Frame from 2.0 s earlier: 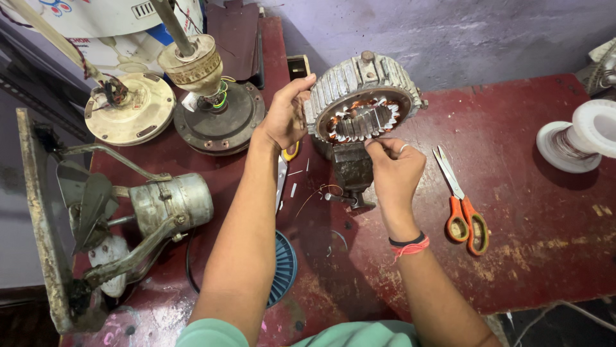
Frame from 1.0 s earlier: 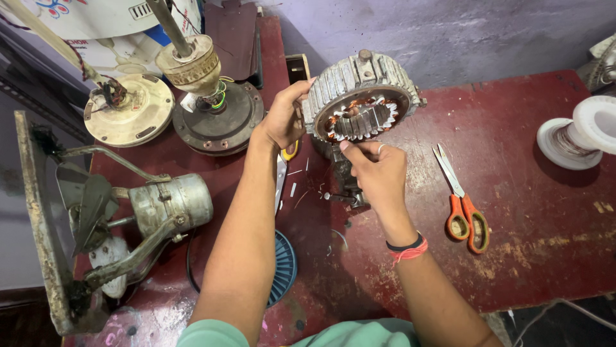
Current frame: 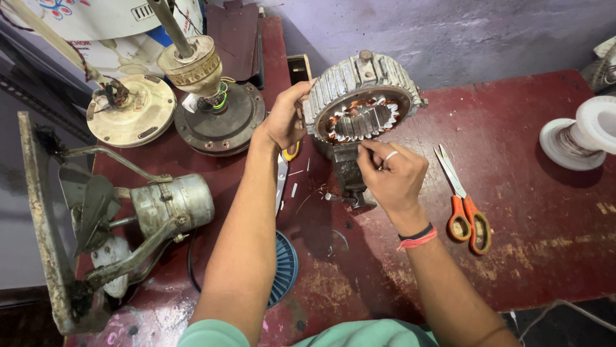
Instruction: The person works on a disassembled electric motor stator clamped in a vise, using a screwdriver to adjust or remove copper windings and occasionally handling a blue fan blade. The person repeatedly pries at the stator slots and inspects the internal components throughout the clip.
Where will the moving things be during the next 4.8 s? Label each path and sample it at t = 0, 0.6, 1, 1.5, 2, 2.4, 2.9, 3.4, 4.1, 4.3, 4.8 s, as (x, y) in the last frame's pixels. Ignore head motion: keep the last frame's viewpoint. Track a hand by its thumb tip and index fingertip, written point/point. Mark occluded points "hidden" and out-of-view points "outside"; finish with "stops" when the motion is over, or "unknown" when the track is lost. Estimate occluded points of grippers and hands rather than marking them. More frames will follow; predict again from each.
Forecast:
blue plastic wire spool: (279, 267) (279, 267) (279, 267) (279, 267) (279, 267) (279, 267) (323, 262) (299, 201) (213, 285) (252, 250) (259, 274)
thin copper wire strand: hidden (335, 182) hidden hidden hidden hidden (329, 257) (352, 203) (432, 230) (442, 231) (444, 224)
left hand: (311, 81)/(326, 92) (314, 78)/(328, 87) (295, 140)/(290, 153) (374, 162)/(352, 159) (373, 148)/(363, 142) (320, 259)/(271, 187) (312, 315)/(301, 196) (295, 230)/(251, 148) (132, 325)/(199, 198) (269, 290)/(235, 208) (264, 313)/(248, 225)
right hand: (363, 147)/(364, 141) (385, 144)/(426, 93) (360, 149)/(368, 110) (365, 148)/(369, 113) (367, 144)/(369, 116) (416, 188)/(413, 182) (351, 278)/(318, 221) (370, 219)/(371, 213) (440, 226)/(444, 228) (447, 231)/(452, 231) (449, 223)/(453, 225)

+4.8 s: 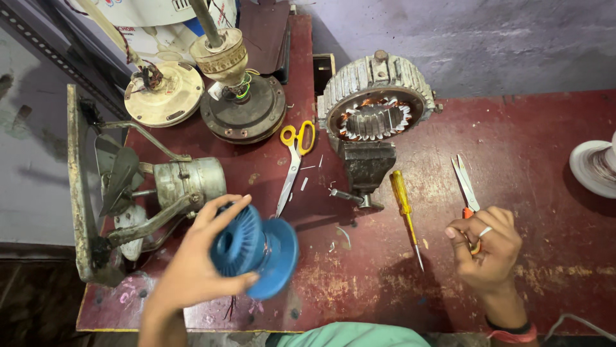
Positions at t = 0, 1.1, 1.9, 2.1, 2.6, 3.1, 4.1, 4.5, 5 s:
blue plastic wire spool: (253, 249) (277, 248) stops
thin copper wire strand: (445, 228) (385, 162) (366, 138) (370, 145) (382, 152) (390, 135) (370, 126) (367, 137) (367, 140)
left hand: (251, 283)/(248, 202) (373, 142)/(377, 132) (368, 150)/(365, 145) (364, 143)/(363, 140) (366, 143)/(362, 141) (289, 104)/(304, 119) (334, 65)/(360, 82) (334, 66)/(358, 82) (330, 67)/(354, 90)
right hand: (449, 228)/(452, 230) (388, 171)/(395, 156) (371, 136)/(375, 129) (374, 151)/(382, 139) (394, 162)/(400, 157) (392, 135)/(396, 143) (364, 145)/(373, 130) (368, 142)/(370, 136) (369, 143)/(373, 139)

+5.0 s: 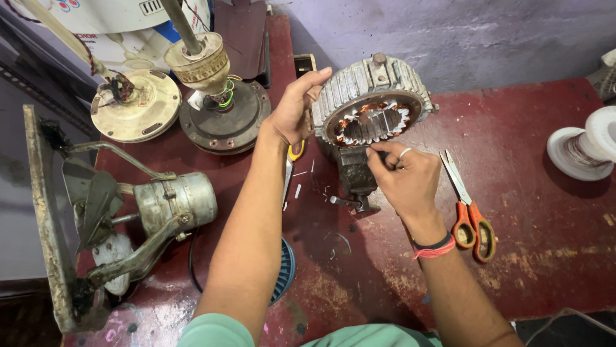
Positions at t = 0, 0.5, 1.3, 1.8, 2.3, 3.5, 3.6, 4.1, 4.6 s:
thin copper wire strand: (369, 146) (363, 148) (372, 142) (384, 145) (382, 138) (378, 140) stops
left hand: (324, 71)/(350, 94) (326, 72)/(350, 89) (327, 80)/(344, 91) (328, 78)/(343, 92) (326, 79)/(346, 81) (327, 85)/(344, 91) (327, 85)/(344, 91) (326, 85)/(343, 95) (326, 91)/(341, 98)
right hand: (371, 150)/(375, 145) (366, 152)/(370, 146) (374, 144)/(373, 149) (386, 150)/(384, 150) (384, 141)/(382, 152) stops

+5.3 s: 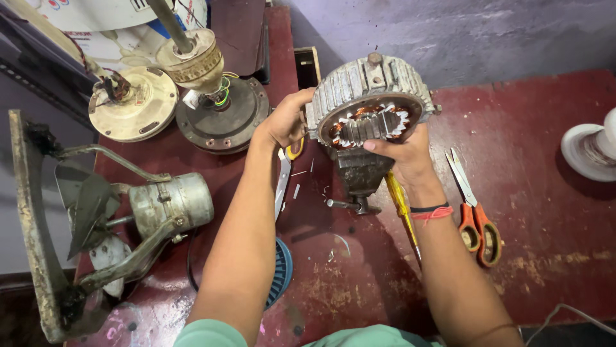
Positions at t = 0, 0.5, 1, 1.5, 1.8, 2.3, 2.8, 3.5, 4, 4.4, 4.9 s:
thin copper wire strand: hidden hidden hidden (413, 192) (411, 210) (413, 263) (404, 256) (396, 181) (388, 170) (388, 165) (390, 173)
left hand: (316, 91)/(324, 103) (315, 91)/(329, 99) (284, 134)/(283, 146) (407, 181)/(412, 193) (407, 211)/(411, 217) (407, 266)/(413, 263) (404, 260)/(396, 250) (400, 194)/(385, 198) (392, 176)/(382, 178) (392, 171)/(373, 173) (388, 180)/(376, 186)
right hand: (365, 147)/(380, 104) (365, 153)/(369, 115) (373, 156)/(374, 114) (377, 149)/(376, 113) (376, 150)/(377, 113) (376, 149)/(374, 114) (374, 152)/(374, 115) (369, 149)/(367, 113) (370, 152)/(369, 118) stops

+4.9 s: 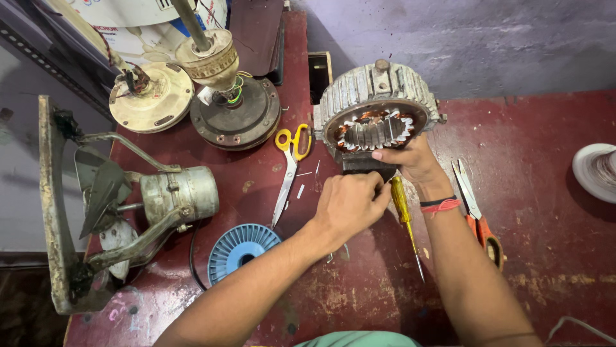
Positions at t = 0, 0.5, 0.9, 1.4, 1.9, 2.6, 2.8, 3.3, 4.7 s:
thin copper wire strand: (391, 178) (386, 184) (385, 186) (383, 181) (387, 204) (406, 197) (414, 205) (386, 188) (382, 143)
left hand: (388, 184)/(376, 190) (387, 187)/(376, 192) (386, 191)/(374, 195) (381, 188)/(380, 180) (380, 187)/(388, 175) (382, 188)/(384, 177) (380, 186)/(383, 177) (376, 188)/(383, 178) (286, 163)/(290, 154)
right hand: (376, 157)/(379, 122) (370, 154)/(372, 121) (367, 156)/(370, 122) (414, 170)/(424, 148) (387, 231)/(391, 219) (435, 210)/(439, 198) (447, 224)/(451, 207) (392, 195)/(396, 184) (387, 148)/(392, 153)

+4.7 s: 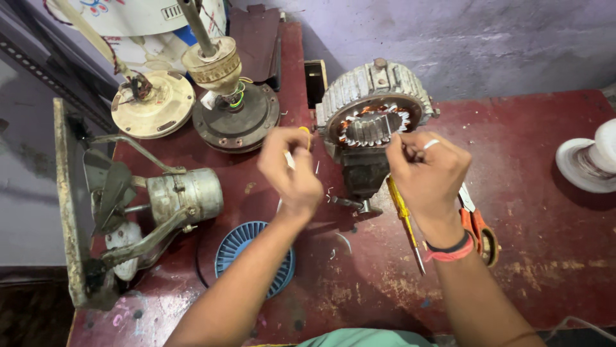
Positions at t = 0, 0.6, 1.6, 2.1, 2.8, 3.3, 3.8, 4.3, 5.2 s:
thin copper wire strand: (390, 130) (390, 118) (374, 144) (394, 144) (390, 144) (393, 148) (396, 156) hidden hidden
left hand: (301, 151)/(305, 143) (334, 64)/(367, 95) (333, 73)/(351, 95) (333, 76)/(354, 88) (336, 75)/(354, 85) (336, 76)/(359, 86) (335, 82)/(357, 86) (334, 81)/(354, 88) (309, 101)/(321, 106)
right hand: (395, 134)/(399, 139) (392, 122)/(399, 124) (378, 147)/(381, 146) (398, 145)/(397, 149) (393, 146)/(390, 151) (397, 150)/(395, 156) (399, 159)/(398, 162) (372, 140)/(395, 98) (389, 150)/(389, 114)

